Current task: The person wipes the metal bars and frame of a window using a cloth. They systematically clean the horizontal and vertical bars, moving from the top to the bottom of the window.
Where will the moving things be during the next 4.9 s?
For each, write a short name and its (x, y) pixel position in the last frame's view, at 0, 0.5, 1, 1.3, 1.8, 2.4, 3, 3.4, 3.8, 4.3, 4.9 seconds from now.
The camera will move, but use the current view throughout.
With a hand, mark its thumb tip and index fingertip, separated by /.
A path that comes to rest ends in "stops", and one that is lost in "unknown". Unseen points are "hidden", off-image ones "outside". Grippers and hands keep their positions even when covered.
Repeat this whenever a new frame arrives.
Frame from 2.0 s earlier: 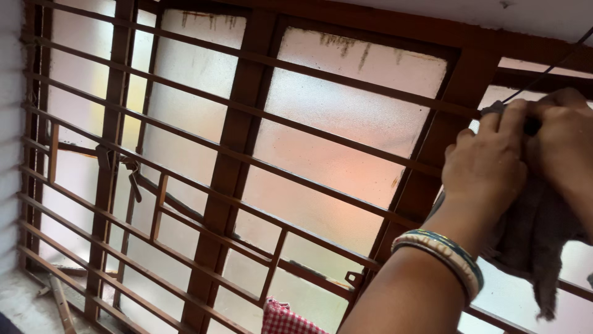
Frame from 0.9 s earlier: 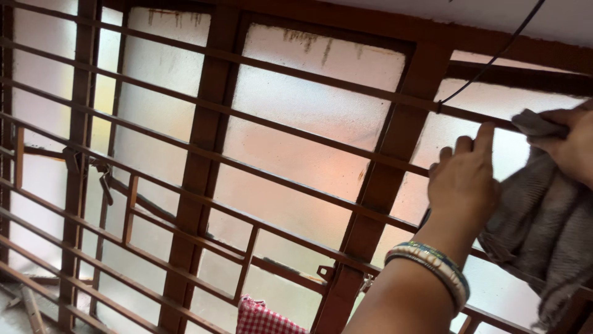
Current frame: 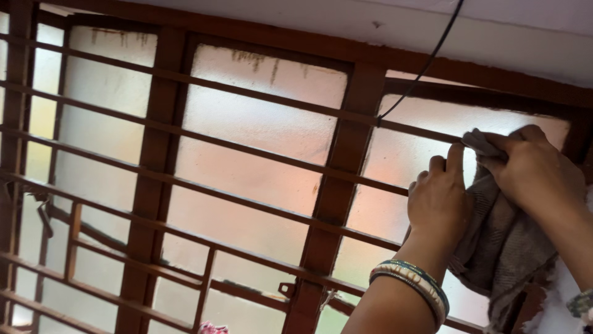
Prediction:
grey cleaning cloth: (498, 237) (521, 246) (555, 255) (555, 256) (581, 242) (564, 283) (573, 237) (586, 248) (579, 229) (566, 209) (542, 197)
black phone: (407, 236) (428, 241) (434, 242) (456, 241) (461, 248) (456, 252) (456, 252) (472, 233) (475, 208) (466, 200) hidden
left hand: (456, 196)/(455, 147) (479, 202)/(478, 149) (487, 202)/(485, 153) (511, 197)/(511, 152) (519, 211)/(515, 160) (519, 206)/(509, 158) (515, 211)/(506, 161) (559, 184)/(552, 149) (543, 165)/(545, 120) (525, 159)/(522, 120) (504, 151)/(502, 105)
right hand: (487, 165)/(505, 153) (502, 168)/(509, 145) (553, 174)/(567, 156) (551, 170)/(560, 153) outside (572, 204)/(580, 205) outside (588, 155)/outside outside (546, 102)/(562, 97) (522, 101)/(537, 93)

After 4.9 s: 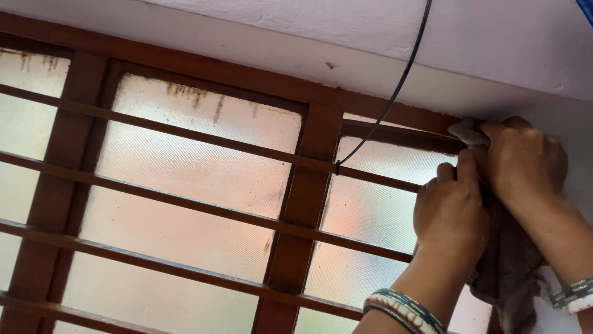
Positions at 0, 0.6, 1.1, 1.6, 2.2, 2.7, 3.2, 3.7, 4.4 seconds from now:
grey cleaning cloth: (508, 246) (469, 242) (421, 229) (414, 232) (413, 231) (414, 234) (421, 245) (433, 237) (442, 251)
left hand: (472, 202)/(464, 153) (436, 202)/(424, 149) (383, 191)/(379, 140) (374, 192)/(367, 138) (369, 188)/(368, 138) (370, 190)/(366, 133) (369, 178)/(365, 138) (369, 183)/(364, 139) (385, 234)/(371, 176)
right hand: (476, 147)/(489, 139) (429, 144)/(437, 122) (389, 137)/(396, 119) (382, 140)/(385, 125) (382, 139)/(392, 121) (394, 144)/(407, 128) (391, 164)/(392, 149) (405, 171)/(423, 142) (415, 183)/(452, 161)

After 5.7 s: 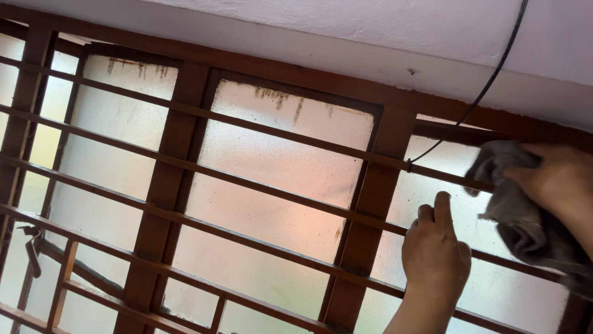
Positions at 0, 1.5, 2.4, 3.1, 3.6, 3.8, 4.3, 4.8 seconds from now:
grey cleaning cloth: (524, 213) (477, 202) (453, 252) (414, 226) (429, 261) (401, 267) (403, 259) (420, 287)
black phone: hidden hidden hidden (374, 286) (368, 283) (370, 176) (375, 206) (375, 206)
left hand: (456, 248)/(439, 198) (454, 248)/(435, 193) (400, 209)/(378, 161) (398, 207)/(372, 162) (389, 222)/(369, 172) (376, 208)/(374, 171) (384, 223)/(369, 173) (389, 224)/(371, 174)
right hand: (505, 173)/(529, 152) (444, 158)/(440, 151) (449, 227)/(446, 197) (388, 157)/(403, 121) (410, 192)/(405, 166) (392, 208)/(390, 170) (411, 200)/(415, 178) (394, 234)/(391, 198)

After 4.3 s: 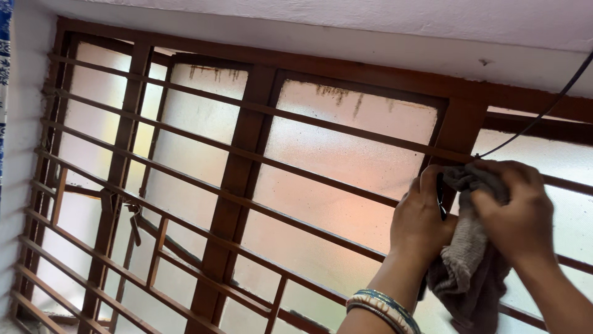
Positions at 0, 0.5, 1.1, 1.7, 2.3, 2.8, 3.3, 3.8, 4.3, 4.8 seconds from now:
grey cleaning cloth: (471, 255) (489, 285) (498, 314) (540, 329) outside outside outside outside outside outside
black phone: (440, 199) (441, 199) (437, 244) (433, 285) (491, 315) outside outside outside outside outside
left hand: (451, 217)/(434, 167) (456, 218)/(437, 167) (468, 231)/(459, 180) (492, 241)/(486, 191) (559, 271)/(553, 218) outside outside outside outside outside
right hand: (481, 195)/(487, 173) (461, 229)/(457, 193) (476, 248)/(494, 209) (528, 269)/(549, 232) outside outside outside outside outside outside

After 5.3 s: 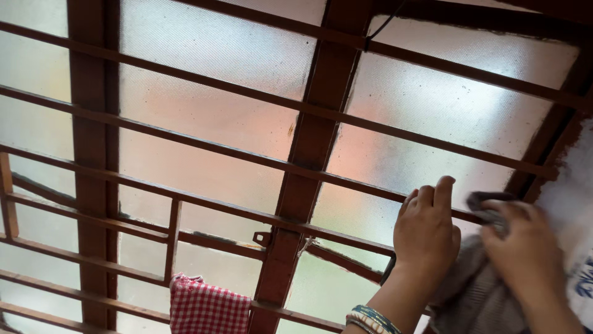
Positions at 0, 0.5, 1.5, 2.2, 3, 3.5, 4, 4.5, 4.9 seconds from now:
grey cleaning cloth: (473, 278) (462, 277) (405, 267) (411, 269) (373, 264) (363, 256) (383, 249) (377, 251) (359, 248)
black phone: (388, 269) (380, 268) (321, 258) (316, 258) (344, 167) (332, 168) stops
left hand: (449, 225)/(448, 179) (440, 227)/(438, 180) (382, 206)/(377, 162) (373, 209)/(372, 162) (349, 203)/(338, 156) (341, 203)/(324, 154) (331, 203)/(322, 154) stops
right hand: (486, 229)/(492, 205) (468, 224)/(470, 202) (400, 200)/(402, 180) (409, 204)/(413, 182) (363, 189)/(360, 174) (353, 187)/(353, 170) (380, 194)/(377, 176) (376, 198)/(374, 177) (355, 189)/(353, 172)

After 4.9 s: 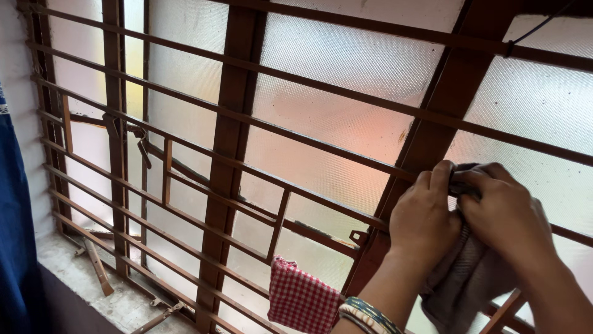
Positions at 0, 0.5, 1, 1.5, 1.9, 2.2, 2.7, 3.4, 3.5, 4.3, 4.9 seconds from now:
grey cleaning cloth: (468, 264) (512, 275) (492, 273) (476, 261) (480, 273) (526, 278) (499, 282) (537, 298) (540, 297) (495, 330) outside
black phone: (452, 173) (453, 171) (452, 171) (453, 170) (455, 172) (457, 173) hidden hidden hidden (480, 235) hidden
left hand: (448, 210)/(444, 163) (450, 216)/(445, 165) (448, 214)/(444, 164) (449, 213)/(445, 162) (451, 215)/(447, 164) (456, 216)/(450, 167) (478, 222)/(473, 173) (505, 261)/(500, 210) (502, 262)/(501, 209) (487, 268)/(479, 221) (458, 259)/(454, 215)
right hand: (469, 201)/(466, 184) (515, 216)/(509, 196) (497, 216)/(494, 194) (476, 203)/(473, 186) (496, 218)/(500, 197) (528, 220)/(529, 199) (506, 219)/(506, 195) (539, 234)/(544, 209) (554, 235)/(556, 211) (509, 281)/(504, 256) (495, 281)/(490, 255)

